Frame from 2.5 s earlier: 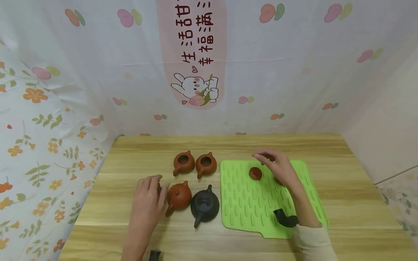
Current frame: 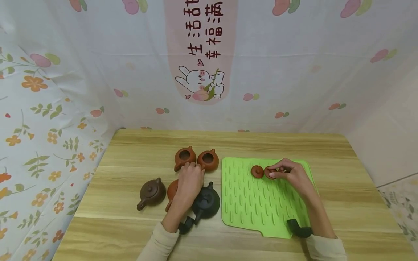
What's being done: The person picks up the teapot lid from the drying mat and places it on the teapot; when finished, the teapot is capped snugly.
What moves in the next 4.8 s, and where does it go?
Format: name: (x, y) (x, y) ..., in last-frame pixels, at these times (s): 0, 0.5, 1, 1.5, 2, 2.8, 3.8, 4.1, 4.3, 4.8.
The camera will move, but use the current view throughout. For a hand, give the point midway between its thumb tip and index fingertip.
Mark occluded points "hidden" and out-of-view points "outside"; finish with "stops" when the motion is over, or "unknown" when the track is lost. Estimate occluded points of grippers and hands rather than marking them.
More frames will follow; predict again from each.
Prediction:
red clay teapot lid: (270, 173) (256, 170) (247, 169) (231, 168) (222, 167) (210, 160) stops
left hand: (203, 171) (203, 171) (203, 171) (203, 171) (203, 172) (203, 172) (203, 172) (203, 172) (204, 172) (177, 159)
right hand: (272, 172) (257, 170) (248, 169) (232, 169) (221, 168) (209, 161) (207, 159) (208, 159) (208, 159) (252, 163)

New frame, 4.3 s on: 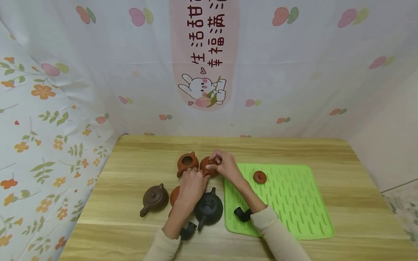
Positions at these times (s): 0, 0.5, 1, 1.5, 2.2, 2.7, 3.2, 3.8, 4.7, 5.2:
red clay teapot lid: (260, 178) (260, 178) (259, 178) (259, 177) (259, 176) (259, 176) (254, 173) (240, 172) (213, 166) (198, 161)
left hand: (206, 177) (180, 164) (174, 168) (182, 176) stops
right hand: (211, 164) (255, 168) (263, 176) (263, 177) (261, 178) (261, 177) (255, 175) (241, 174) (216, 169) (199, 161)

